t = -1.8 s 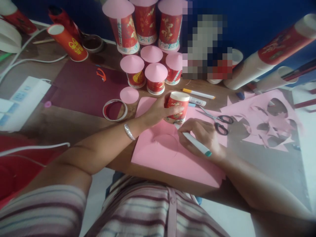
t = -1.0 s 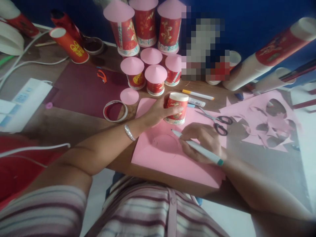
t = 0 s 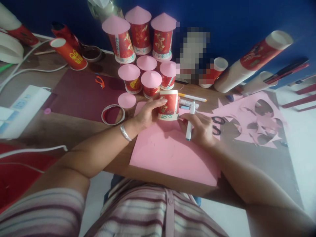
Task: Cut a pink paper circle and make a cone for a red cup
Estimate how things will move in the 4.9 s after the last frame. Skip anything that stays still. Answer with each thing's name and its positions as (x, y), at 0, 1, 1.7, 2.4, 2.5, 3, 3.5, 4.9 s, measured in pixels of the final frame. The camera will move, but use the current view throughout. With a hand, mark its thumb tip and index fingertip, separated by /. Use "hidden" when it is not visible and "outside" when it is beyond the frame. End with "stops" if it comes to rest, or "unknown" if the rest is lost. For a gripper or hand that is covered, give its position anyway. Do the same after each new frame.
red paper cup: (168, 105) (169, 106) (164, 102) (169, 108) (169, 108) (169, 107) (169, 108) (176, 121)
white marker with green end: (190, 122) (189, 123) (193, 119) (189, 123) (188, 125) (189, 123) (186, 126) (209, 109)
left hand: (169, 100)/(176, 95) (172, 103)/(174, 101) (160, 95)/(172, 98) (169, 100)/(173, 100) (171, 102)/(172, 100) (167, 99)/(177, 98) (167, 100)/(171, 94) (182, 104)/(180, 104)
right hand: (183, 119)/(180, 121) (180, 120)/(179, 121) (185, 115)/(181, 112) (183, 120)/(180, 123) (182, 122)/(179, 125) (180, 120)/(178, 121) (179, 124)/(175, 122) (201, 102)/(198, 94)

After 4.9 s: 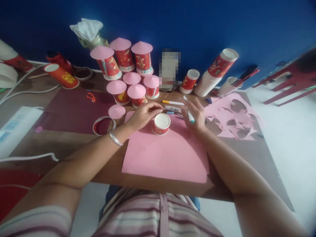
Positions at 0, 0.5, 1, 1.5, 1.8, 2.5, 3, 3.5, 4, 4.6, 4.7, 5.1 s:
white marker with green end: (189, 112) (193, 105) (189, 105) (180, 104) (176, 113) (175, 115) (175, 111) stops
white marker with yellow end: (175, 103) (175, 103) (175, 103) (175, 103) (175, 103) (175, 103) (175, 103) (175, 102) (183, 101) (191, 98) (192, 97) (190, 100)
yellow marker cap: (165, 101) (165, 101) (165, 101) (165, 101) (165, 101) (165, 101) (165, 101) (162, 101) (166, 104) (165, 111) stops
teal marker cap: (170, 113) (170, 113) (169, 106) (165, 105) (166, 111) (165, 112) (163, 110) hidden hidden hidden hidden hidden
left hand: (164, 110)/(164, 110) (169, 114)/(170, 114) (170, 108)/(167, 108) (165, 108)/(165, 106) (165, 112)/(165, 111) (164, 113)/(165, 113) (163, 111)/(164, 110) (165, 104)/(165, 96) (169, 104)/(166, 108) (165, 113)/(165, 112) (165, 111)/(166, 110) (157, 115)/(163, 105)
right hand: (181, 107)/(178, 100) (185, 101)/(187, 103) (183, 103)/(187, 107) (177, 104)/(179, 106) (187, 84)/(178, 79) (181, 77)/(176, 76) (183, 103)/(180, 102) (183, 103)/(182, 101) (183, 99)/(178, 101) (194, 93)/(191, 97) (194, 93)/(192, 97) (192, 96)/(186, 97)

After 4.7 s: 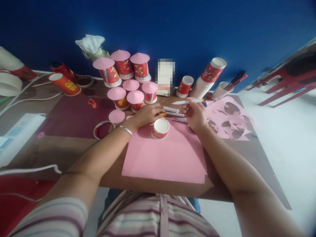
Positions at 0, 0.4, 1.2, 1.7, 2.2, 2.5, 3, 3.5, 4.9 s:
red paper cup: (161, 128) (161, 128) (153, 120) (154, 119) (154, 119) (153, 117) (151, 117) (152, 118) (153, 119)
white marker with yellow end: (187, 101) (186, 104) (180, 111) (166, 128) (165, 127) (168, 123) (170, 134) (171, 138) (169, 143)
left hand: (163, 114)/(164, 113) (155, 118)/(161, 109) (148, 112)/(158, 112) (149, 112)/(157, 113) (150, 113)/(159, 111) (150, 113)/(156, 111) (152, 113)/(155, 114) (151, 112)/(156, 111) (155, 114)/(156, 116)
right hand: (189, 97)/(187, 101) (187, 100)/(182, 101) (175, 113)/(175, 108) (164, 130)/(157, 127) (166, 128)/(159, 128) (165, 125)/(162, 125) (165, 133)/(158, 125) (161, 133)/(163, 133) (159, 135)/(159, 139)

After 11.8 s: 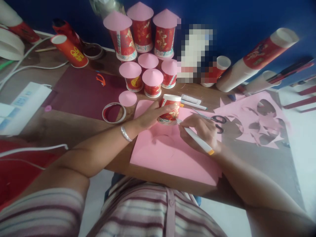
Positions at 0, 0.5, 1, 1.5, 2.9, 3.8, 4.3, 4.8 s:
white marker with yellow end: (197, 140) (196, 141) (197, 141) (196, 141) (196, 146) (193, 145) (195, 142) (197, 146)
right hand: (184, 124)/(181, 129) (182, 125)/(181, 131) (183, 125)/(181, 131) (183, 126)/(181, 132) (180, 129)/(179, 135) (180, 129)/(177, 134) (182, 127)/(180, 133) (181, 130)/(180, 136)

